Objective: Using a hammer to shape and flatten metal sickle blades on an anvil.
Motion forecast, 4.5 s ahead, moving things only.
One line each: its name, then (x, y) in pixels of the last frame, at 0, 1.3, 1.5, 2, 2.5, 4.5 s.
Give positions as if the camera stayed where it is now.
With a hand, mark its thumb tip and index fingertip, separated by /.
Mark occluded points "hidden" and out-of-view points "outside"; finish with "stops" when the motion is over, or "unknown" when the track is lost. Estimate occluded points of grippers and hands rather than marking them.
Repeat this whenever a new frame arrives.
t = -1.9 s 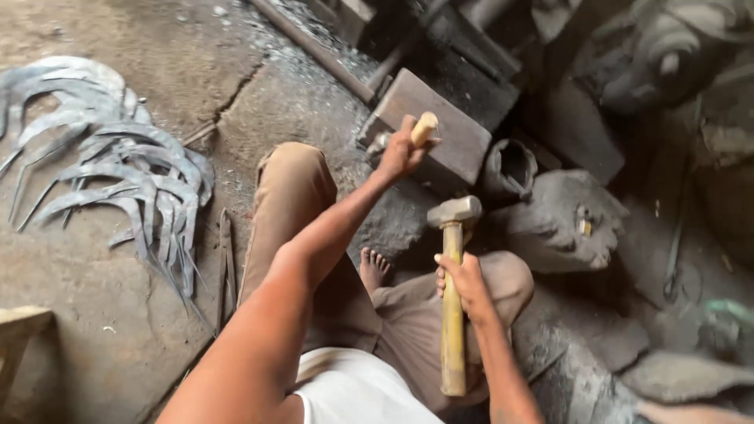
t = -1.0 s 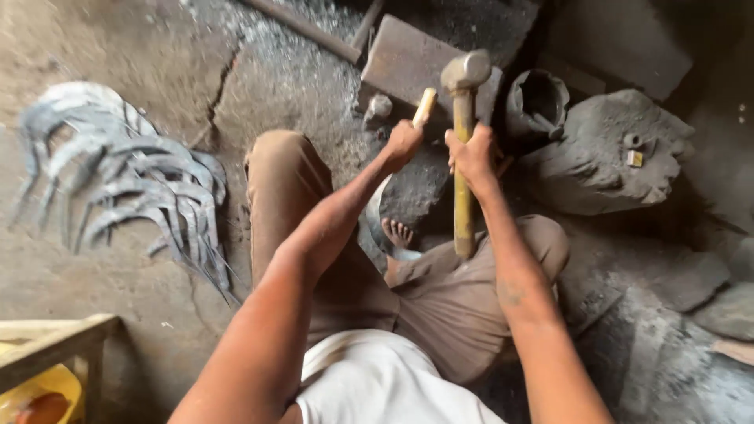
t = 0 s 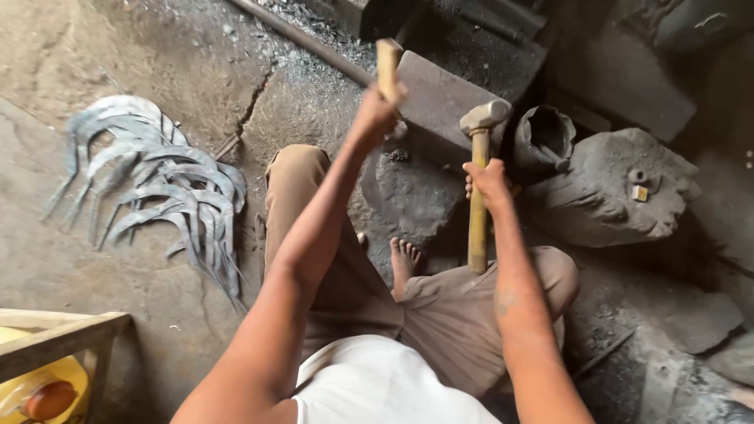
hammer with yellow wooden handle: (479, 177) (461, 149) (490, 131) (489, 133) (473, 121) (486, 127)
sickle with wooden handle: (389, 88) (436, 144) (437, 139) (440, 139) (448, 150) hidden
left hand: (401, 87)/(397, 93) (425, 159)/(427, 182) (422, 160)/(423, 185) (422, 165)/(423, 189) (427, 172)/(423, 197) unknown
right hand: (464, 163)/(471, 169) (464, 121)/(467, 139) (492, 104)/(481, 132) (491, 110)/(483, 136) (472, 98)/(470, 121) (467, 132)/(491, 134)

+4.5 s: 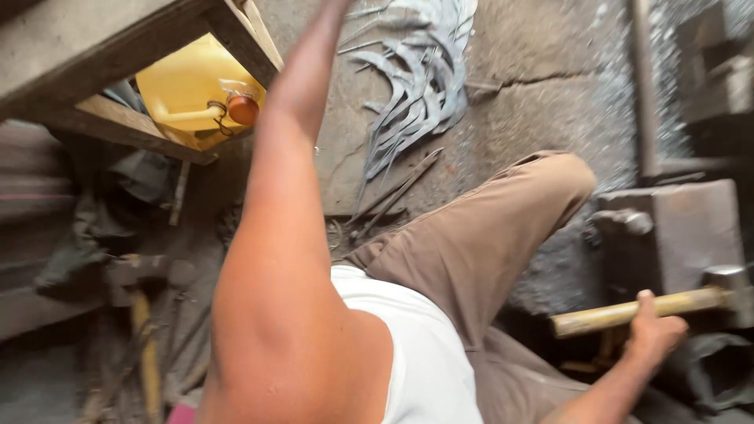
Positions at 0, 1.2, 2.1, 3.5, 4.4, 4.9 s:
hammer with yellow wooden handle: (660, 306) (652, 317) (646, 331) (643, 343) (666, 349) (617, 318)
curved sickle blade: hidden (375, 118) (661, 284) (674, 255) (659, 267) (605, 233)
right hand: (642, 291)/(653, 314) (659, 301)/(691, 318) (660, 318)/(651, 324) (641, 328)/(639, 334) (652, 329)/(651, 334) (621, 313)/(611, 314)

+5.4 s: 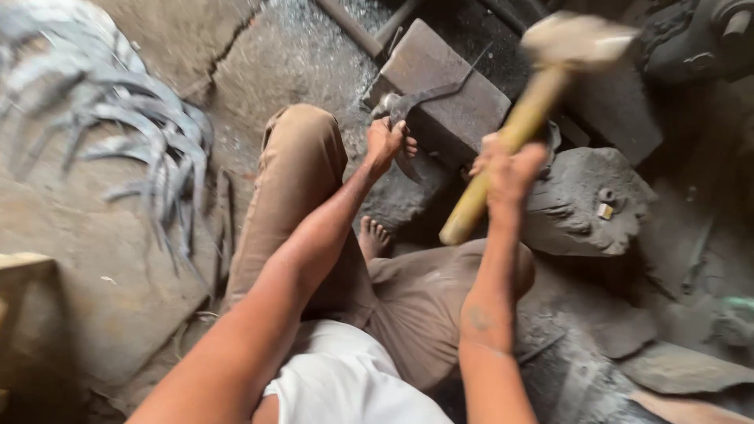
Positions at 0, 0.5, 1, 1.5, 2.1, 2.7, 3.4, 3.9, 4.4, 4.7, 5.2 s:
hammer with yellow wooden handle: (524, 124) (466, 130) (502, 116) (481, 147) (540, 123) (497, 147) (500, 155) (494, 154) (497, 149) stops
curved sickle blade: (410, 101) (415, 105) (410, 101) (413, 104) (433, 145) (427, 120) (421, 127) (411, 136) (364, 139) (339, 139) (318, 160)
round bowl of wooden handles: hidden hidden hidden hidden hidden hidden (551, 323) (551, 323) (551, 323) (521, 313) (500, 313)
left hand: (405, 121)/(405, 129) (409, 124)/(408, 130) (408, 116)/(410, 127) (404, 121)/(416, 103) (408, 175)/(427, 152) (410, 134)/(412, 129) (403, 140)/(401, 141) (388, 153)/(391, 156) (380, 102)/(387, 110) (329, 92)/(355, 94) (295, 111)/(313, 146)
right hand: (493, 135)/(499, 140) (470, 130)/(477, 135) (469, 138)/(473, 141) (461, 149)/(470, 157) (530, 115)/(514, 130) (502, 133)/(487, 155) (498, 127)/(491, 140) (507, 125)/(482, 147) unknown

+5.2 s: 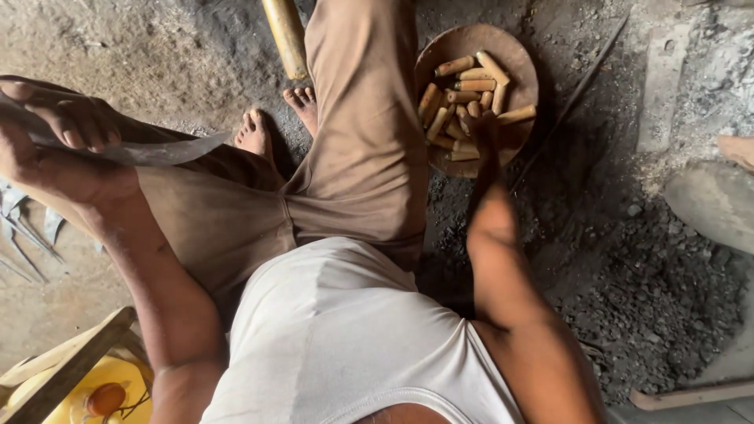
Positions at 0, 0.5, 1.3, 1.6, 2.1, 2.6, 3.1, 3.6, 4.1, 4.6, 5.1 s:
hammer with yellow wooden handle: (283, 33) (283, 33) (283, 33) (283, 33) (283, 33) (283, 33) (283, 33) outside (74, 39) outside outside
curved sickle blade: (94, 144) (111, 143) (263, 79) (264, 73) (251, 64) (224, 34) outside hidden hidden hidden hidden
left hand: outside/(64, 139) outside/(48, 93) (203, 128)/(229, 143) (205, 128)/(233, 135) (220, 124)/(224, 140) (215, 110)/(206, 116) outside outside outside outside outside
right hand: (458, 110)/(470, 102) (455, 131)/(478, 98) outside outside outside outside outside outside outside outside outside

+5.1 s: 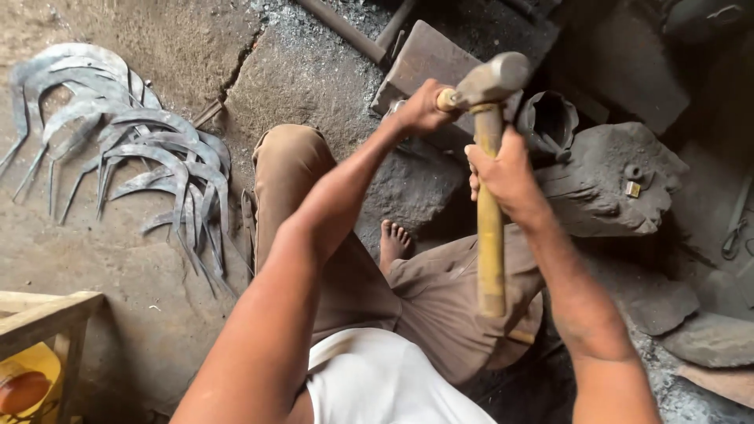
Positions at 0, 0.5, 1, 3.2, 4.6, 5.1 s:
hammer with yellow wooden handle: (489, 174) (534, 145) (578, 284) (502, 339) (576, 160) (518, 221)
short wooden sickle handle: (448, 100) (445, 106) (439, 89) (422, 140) stops
metal chisel: (207, 114) (207, 114) (207, 114) (339, 40) (476, 90) (323, 63)
left hand: (468, 113)/(456, 110) (460, 114)/(446, 114) (468, 102)/(444, 108) (336, 61)/(339, 37) (457, 104)/(462, 93) (354, 54)/(345, 42)
right hand: (469, 150)/(483, 147) (502, 126)/(525, 121) (544, 270)/(556, 266) (568, 359)/(562, 351) (493, 165)/(499, 166) (490, 215)/(499, 217)

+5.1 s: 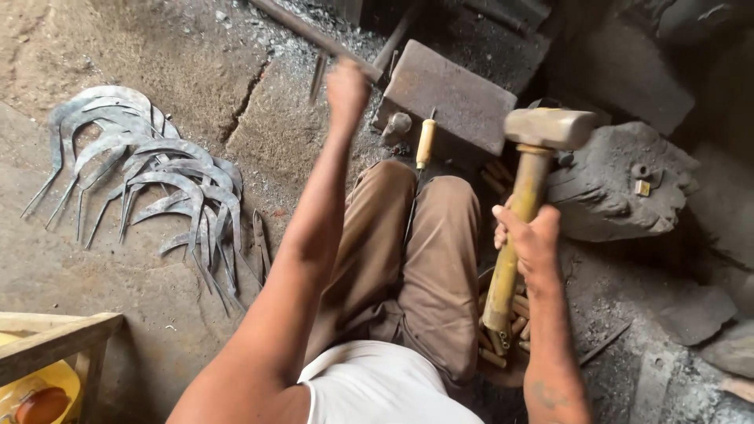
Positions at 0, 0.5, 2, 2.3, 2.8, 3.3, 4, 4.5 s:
hammer with yellow wooden handle: (524, 212) (592, 124) (451, 135) (475, 124) (462, 125) (542, 114) (459, 152) (504, 151)
curved sickle blade: (412, 212) (413, 159) (405, 143) (409, 139) (409, 139) (389, 120) (378, 130) (386, 195)
short wooden sickle handle: (425, 143) (430, 126) (428, 108) (430, 104) (432, 102) (414, 92) (401, 97) (428, 106)
metal chisel: (318, 75) (273, 104) hidden hidden hidden hidden hidden hidden
left hand: (358, 68)/(349, 58) (436, 130)/(424, 135) (435, 115)/(422, 118) (437, 114)/(422, 118) (436, 113)/(422, 115) (446, 89)/(438, 101) (430, 94)/(423, 100) (437, 114)/(438, 117)
right hand: (495, 207)/(505, 209) (612, 144)/(557, 142) (449, 117)/(448, 138) (476, 109)/(464, 139) (458, 108)/(458, 133) (540, 120)/(516, 139) (445, 130)/(449, 155) (506, 100)/(496, 124)

